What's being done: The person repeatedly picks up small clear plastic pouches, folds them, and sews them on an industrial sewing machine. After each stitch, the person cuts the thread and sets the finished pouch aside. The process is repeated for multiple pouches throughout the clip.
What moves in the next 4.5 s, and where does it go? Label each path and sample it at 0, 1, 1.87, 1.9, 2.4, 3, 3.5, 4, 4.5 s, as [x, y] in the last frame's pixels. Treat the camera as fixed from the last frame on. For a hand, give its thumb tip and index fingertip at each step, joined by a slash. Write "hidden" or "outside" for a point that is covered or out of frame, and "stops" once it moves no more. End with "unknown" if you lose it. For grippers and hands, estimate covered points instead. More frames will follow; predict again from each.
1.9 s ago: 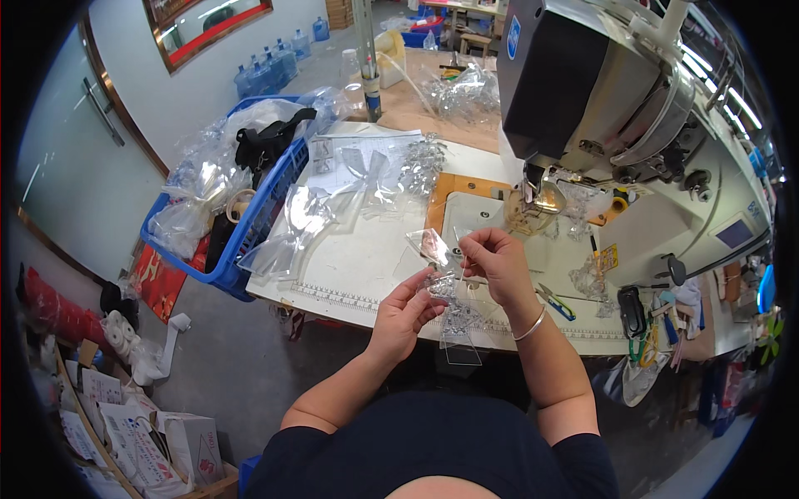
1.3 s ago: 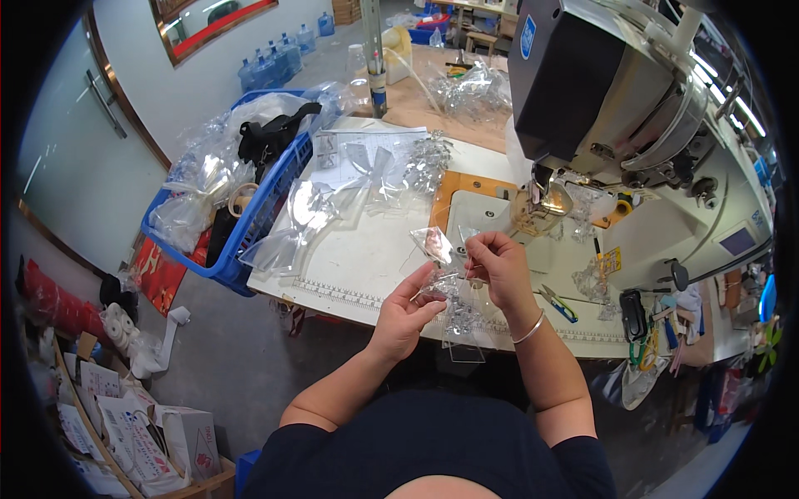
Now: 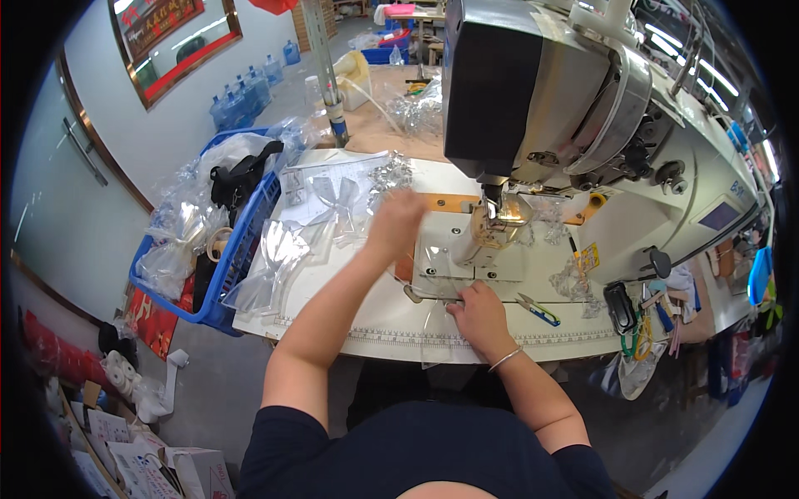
clear plastic piece: hidden [439, 285] [456, 269] [453, 269] [439, 318] [429, 310] [464, 321] [457, 332] [449, 323]
silver bow ornament: hidden hidden hidden hidden hidden [545, 232] [478, 304] [463, 314] [452, 306]
left hand: [423, 216]/[422, 193] [434, 270]/[436, 263] [409, 271]/[439, 269] [413, 281]/[444, 275] [424, 309]/[429, 303] [405, 307]/[413, 303] [468, 301]/[474, 302] [457, 316]/[462, 307] [444, 306]/[445, 301]
right hand: [451, 309]/[461, 298] [452, 300]/[461, 291] [490, 272]/[497, 274] [480, 271]/[486, 273] [454, 304]/[456, 308] [541, 228]/[541, 230] [488, 301]/[477, 294] [468, 293]/[464, 296] [460, 309]/[456, 303]

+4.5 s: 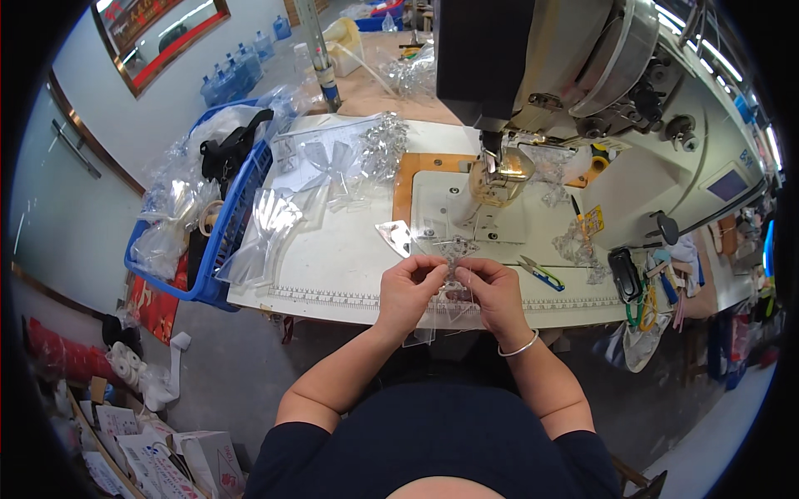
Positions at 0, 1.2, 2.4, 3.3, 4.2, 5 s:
clear plastic piece: [449, 287] [450, 288] [443, 295] [433, 303] [458, 230] [477, 193]
silver bow ornament: [452, 268] [454, 273] [443, 284] [437, 284] [463, 218] [481, 184]
left hand: [444, 269]/[444, 264] [446, 269]/[441, 265] [445, 280]/[440, 281] [443, 294]/[445, 264] [461, 222]/[459, 202] [472, 189]/[467, 176]
right hand: [461, 271]/[457, 265] [459, 273]/[458, 270] [444, 273]/[458, 254] [451, 282]/[447, 264] [493, 203]/[489, 202] [505, 181]/[507, 183]

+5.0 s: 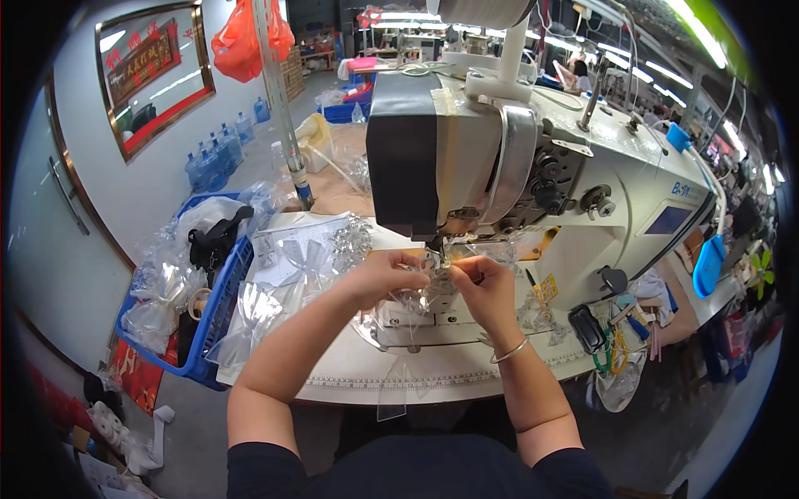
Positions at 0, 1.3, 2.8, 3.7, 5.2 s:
clear plastic piece: [431, 284] [435, 274] [372, 310] [402, 367] [402, 393]
silver bow ornament: [433, 277] [436, 268] [371, 306] [398, 350] [391, 359]
green and blue thread snips: hidden hidden [497, 345] [416, 337] [441, 351]
left hand: [425, 282]/[422, 270] [427, 263]/[435, 240] [370, 306]/[359, 283] [394, 353]/[384, 323] [380, 366]/[381, 363]
right hand: [454, 271]/[456, 273] [468, 257]/[469, 262] [502, 350]/[501, 342] [421, 344]/[418, 330] [443, 359]/[435, 348]

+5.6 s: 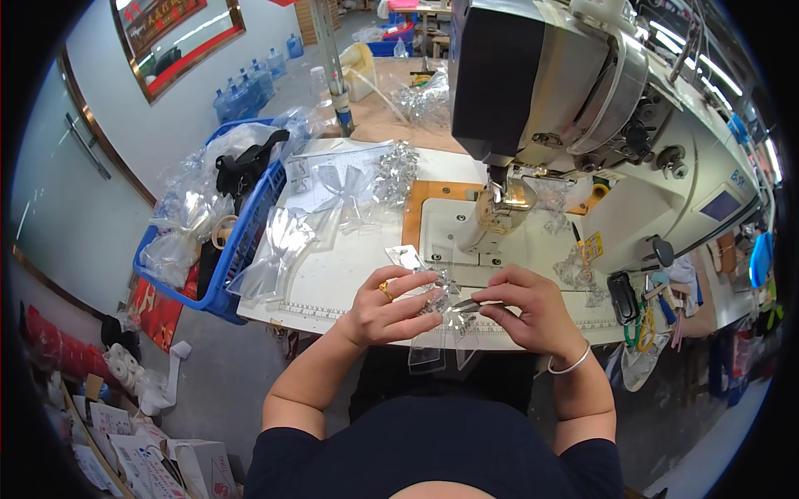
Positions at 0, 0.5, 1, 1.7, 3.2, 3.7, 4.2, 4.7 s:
clear plastic piece: [452, 334] [447, 338] [446, 337] [437, 298] [439, 303] [440, 303] [441, 300] [426, 273]
silver bow ornament: [447, 303] [445, 301] [443, 301] [434, 280] [428, 277] [428, 276] [429, 274] [419, 262]
green and blue thread snips: [481, 306] [489, 297] [474, 301] [527, 294] stops
left hand: [431, 313]/[437, 312] [428, 312]/[433, 311] [425, 307]/[431, 306] [432, 284]/[426, 267] [415, 277]/[417, 272] [414, 276]/[416, 271] [425, 276]/[420, 266] [419, 266]/[419, 240]
right hand: [485, 312]/[482, 299] [484, 312]/[479, 297] [481, 306]/[474, 292] [463, 302]/[458, 287] [458, 283]/[465, 281] [454, 288]/[460, 286] [450, 287]/[454, 280] [475, 292]/[465, 280]

